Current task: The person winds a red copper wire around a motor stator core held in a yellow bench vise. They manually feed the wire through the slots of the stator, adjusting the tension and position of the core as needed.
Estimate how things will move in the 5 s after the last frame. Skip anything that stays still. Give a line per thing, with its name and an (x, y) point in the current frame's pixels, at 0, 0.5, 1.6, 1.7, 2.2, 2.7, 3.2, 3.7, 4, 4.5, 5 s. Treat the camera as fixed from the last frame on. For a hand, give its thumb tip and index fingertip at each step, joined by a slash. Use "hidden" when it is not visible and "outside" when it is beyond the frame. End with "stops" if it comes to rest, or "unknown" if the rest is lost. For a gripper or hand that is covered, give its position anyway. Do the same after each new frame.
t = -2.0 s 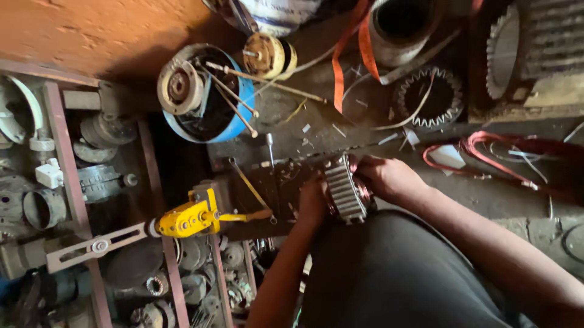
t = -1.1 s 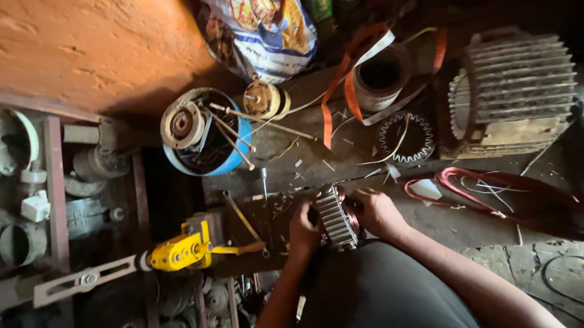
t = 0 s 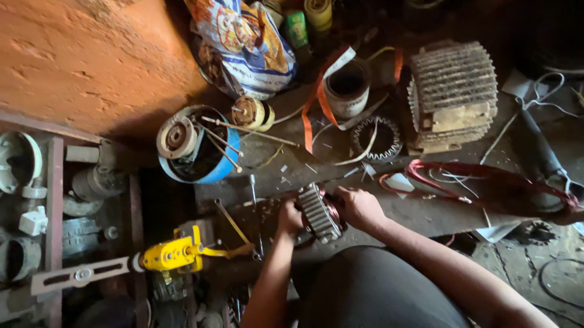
ribbed metal motor stator with copper windings: (319, 213) (320, 208) (319, 215) (317, 218) (321, 217) (317, 213) (320, 213) (319, 220) (316, 226) (321, 223) (317, 227)
left hand: (315, 203)/(310, 192) (312, 201)/(313, 194) (312, 198)/(315, 191) (310, 199)/(315, 193) (316, 202)/(314, 183) (319, 206)/(317, 180) (319, 200)/(318, 182) (314, 206)/(305, 182) (310, 232)/(308, 218) (320, 223)/(324, 213) (305, 227)/(306, 217)
right hand: (331, 201)/(336, 197) (388, 217)/(383, 209) (402, 221)/(394, 212) (383, 211)/(378, 199) (336, 205)/(339, 197) (337, 209)/(346, 207) (348, 219)/(353, 209) (340, 235)/(341, 224) (336, 237)/(341, 224) (335, 237)/(338, 229) (342, 230)/(347, 221)

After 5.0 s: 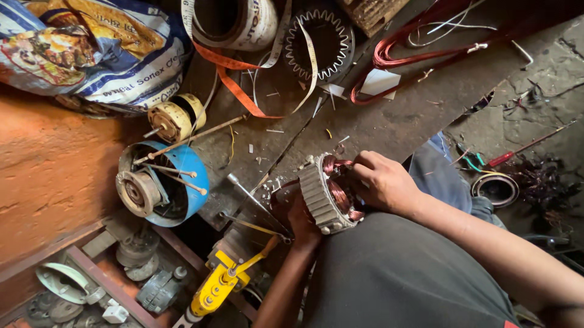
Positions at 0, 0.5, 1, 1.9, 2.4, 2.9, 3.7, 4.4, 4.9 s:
ribbed metal motor stator with copper windings: (328, 193) (323, 184) (319, 188) (320, 185) (322, 186) (317, 189) (321, 187) (321, 174) (318, 183)
left hand: (319, 197)/(316, 183) (312, 188)/(310, 177) (312, 193)/(306, 181) (317, 200)/(313, 187) (300, 207)/(286, 201) (296, 208)/(255, 183) (305, 182)/(293, 171) (303, 168)/(305, 160) (304, 176)/(308, 167)
right hand: (352, 183)/(351, 173) (353, 180)/(352, 171) (349, 188)/(342, 181) (353, 197)/(344, 186) (340, 210)/(338, 184) (339, 213)/(339, 189) (345, 191)/(343, 189) (335, 162)/(343, 152) (340, 169)/(350, 157)

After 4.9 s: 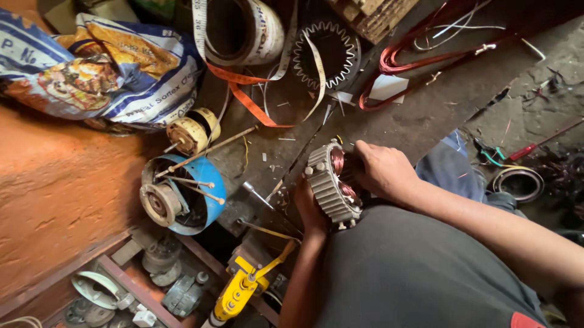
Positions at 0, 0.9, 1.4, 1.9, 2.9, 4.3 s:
left hand: (319, 177)/(322, 169) (301, 174)/(317, 168) (314, 173)/(326, 170) (315, 181)/(320, 172) (310, 179)/(314, 170) (316, 162)/(322, 151)
right hand: (354, 170)/(364, 157) (355, 174)/(349, 164) (359, 173)/(352, 160) (361, 181)/(350, 169) (351, 180)/(354, 168) (340, 178)/(351, 165)

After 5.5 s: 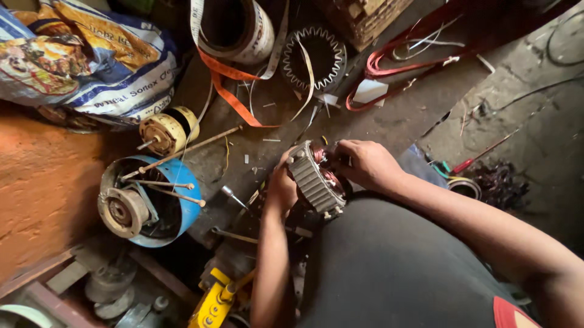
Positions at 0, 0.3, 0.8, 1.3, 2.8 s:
long bundle of red copper wire coils: (456, 44) (456, 44) (455, 29) (459, 21) (469, 46)
left hand: (306, 167)/(305, 148) (295, 158)/(299, 142) (287, 125)/(273, 104) (340, 60)/(340, 63) (367, 87)/(365, 86)
right hand: (330, 167)/(339, 156) (487, 43)/(490, 47) outside outside outside

